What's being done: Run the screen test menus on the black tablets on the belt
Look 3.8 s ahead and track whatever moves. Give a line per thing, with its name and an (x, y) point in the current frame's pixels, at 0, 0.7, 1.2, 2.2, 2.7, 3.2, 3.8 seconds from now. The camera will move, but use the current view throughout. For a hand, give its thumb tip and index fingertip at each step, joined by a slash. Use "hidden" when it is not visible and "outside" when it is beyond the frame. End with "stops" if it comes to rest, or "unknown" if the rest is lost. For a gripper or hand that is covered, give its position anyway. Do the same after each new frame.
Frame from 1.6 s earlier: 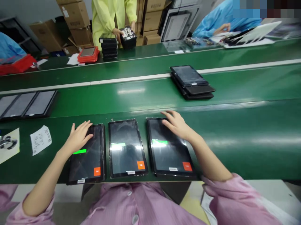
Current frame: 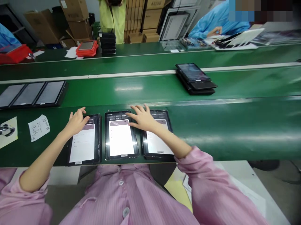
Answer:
left hand: (88, 116)/(88, 112) (105, 108)/(99, 116) (104, 106)/(96, 115) (138, 108)/(129, 113) (144, 115)/(143, 108) (136, 111)/(132, 106) (107, 114)/(107, 110)
right hand: (128, 124)/(126, 115) (167, 111)/(162, 113) (188, 103)/(172, 105) (173, 103)/(165, 106) (169, 107)/(168, 114) (167, 105)/(166, 108) (166, 108)/(171, 106)

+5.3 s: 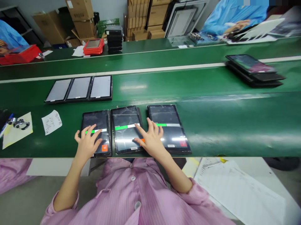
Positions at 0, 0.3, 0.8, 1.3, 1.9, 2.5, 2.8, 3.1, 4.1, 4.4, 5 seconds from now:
left hand: (101, 137)/(102, 131) (89, 139)/(89, 129) (104, 122)/(102, 115) (110, 118)/(105, 111) (109, 115)/(105, 110) (131, 122)/(140, 117) (130, 122)/(140, 117) (130, 122)/(140, 114) (74, 143)/(75, 139) (81, 147)/(77, 136) (82, 148)/(78, 136)
right hand: (134, 137)/(135, 125) (155, 129)/(158, 121) (181, 119)/(179, 115) (179, 119)/(178, 117) (179, 119)/(178, 114) (179, 119)/(179, 113) (179, 119)/(179, 114) (180, 119)/(179, 114) (179, 120)/(181, 116) (201, 128)/(207, 123) (131, 157)/(127, 157)

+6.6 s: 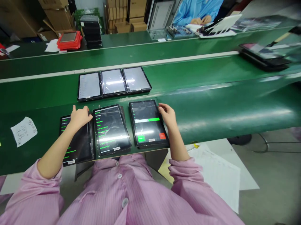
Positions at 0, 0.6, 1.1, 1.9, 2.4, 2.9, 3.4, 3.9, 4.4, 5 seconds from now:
black tablet: (76, 139) (76, 139) (76, 139) (76, 139) (75, 140) (106, 130) (72, 114) (68, 76) (74, 75) (74, 75)
black tablet: (111, 130) (111, 130) (111, 130) (111, 130) (111, 130) (113, 136) (80, 122) (74, 88) (81, 88) (81, 88)
black tablet: (148, 123) (148, 123) (148, 123) (146, 124) (113, 128) (111, 133) (77, 118) (71, 83) (78, 83) (78, 83)
black tablet: (89, 86) (89, 86) (89, 86) (89, 86) (89, 86) (89, 86) (89, 86) (89, 86) (119, 83) (89, 134)
black tablet: (113, 82) (113, 82) (113, 82) (113, 82) (113, 82) (113, 82) (113, 82) (113, 82) (144, 81) (122, 128)
black tablet: (136, 79) (136, 79) (136, 79) (136, 79) (136, 79) (136, 79) (136, 79) (136, 79) (171, 78) (154, 123)
left hand: (90, 115)/(87, 112) (119, 111)/(122, 109) (122, 111)/(123, 110) (60, 142)/(64, 141) (61, 135)/(68, 140) (88, 124)/(90, 120) (90, 136)/(87, 131) (102, 94)/(90, 85) (107, 80)/(116, 85) (63, 148)/(78, 145)
right hand: (159, 108)/(158, 106) (156, 108)/(156, 106) (157, 107)/(159, 105) (155, 116)/(157, 118) (124, 118)/(126, 115) (135, 121)/(126, 116) (105, 109)/(103, 106) (181, 79)/(182, 81) (194, 74)/(181, 83) (178, 126)/(164, 129)

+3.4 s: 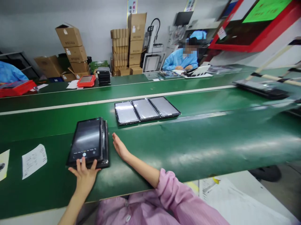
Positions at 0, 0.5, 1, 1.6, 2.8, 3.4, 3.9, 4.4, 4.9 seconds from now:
black tablet: (87, 141) (91, 108) (121, 109) stops
black tablet: (91, 149) (91, 117) (97, 117) (97, 117) hidden hidden hidden hidden hidden
black tablet: (90, 145) (90, 114) (95, 113) (95, 113) hidden hidden hidden hidden hidden
black tablet: (126, 112) (126, 112) (127, 113) (98, 163) (91, 166) stops
black tablet: (145, 109) (145, 109) (148, 111) (132, 157) (124, 161) stops
black tablet: (164, 107) (164, 107) (171, 109) (164, 151) (156, 158) stops
left hand: (97, 166)/(98, 159) (111, 122)/(102, 114) (116, 110)/(123, 114) (71, 180)/(84, 177) (99, 186)/(80, 167) (81, 182)/(69, 169) (77, 184)/(69, 169) (78, 178)/(76, 165) (77, 178)/(77, 163)
right hand: (115, 137)/(112, 133) (179, 110)/(180, 111) (189, 106)/(180, 113) (188, 155)/(174, 159) (153, 173)/(147, 160) (149, 173)/(148, 163) (146, 170)/(145, 162) (116, 175)/(117, 158) (158, 165)/(158, 151)

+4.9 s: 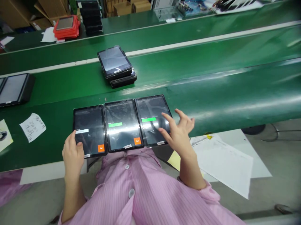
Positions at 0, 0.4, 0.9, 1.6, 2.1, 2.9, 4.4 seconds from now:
left hand: (79, 141)/(76, 130) (79, 142)/(77, 131) (79, 126)/(78, 115) (107, 128)/(109, 111) (90, 114)/(92, 111) (106, 99)/(102, 107) (134, 100)/(131, 97)
right hand: (159, 127)/(161, 114) (165, 124)/(166, 110) (137, 111)/(134, 101) (131, 115)/(128, 108) (156, 102)/(153, 97) (165, 99)/(159, 99) (176, 83)/(163, 94)

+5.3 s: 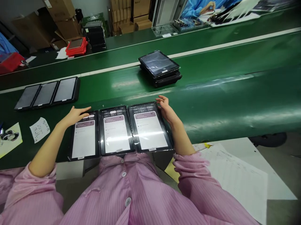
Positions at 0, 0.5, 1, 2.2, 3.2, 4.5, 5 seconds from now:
left hand: (89, 113)/(91, 109) (79, 136)/(88, 132) (85, 143)/(92, 133) (98, 114)/(101, 110) (99, 118)/(98, 112) (125, 122)/(128, 115) (68, 148)/(69, 144)
right hand: (159, 102)/(158, 96) (121, 145)/(121, 128) (128, 139)/(127, 127) (161, 115)/(160, 112) stops

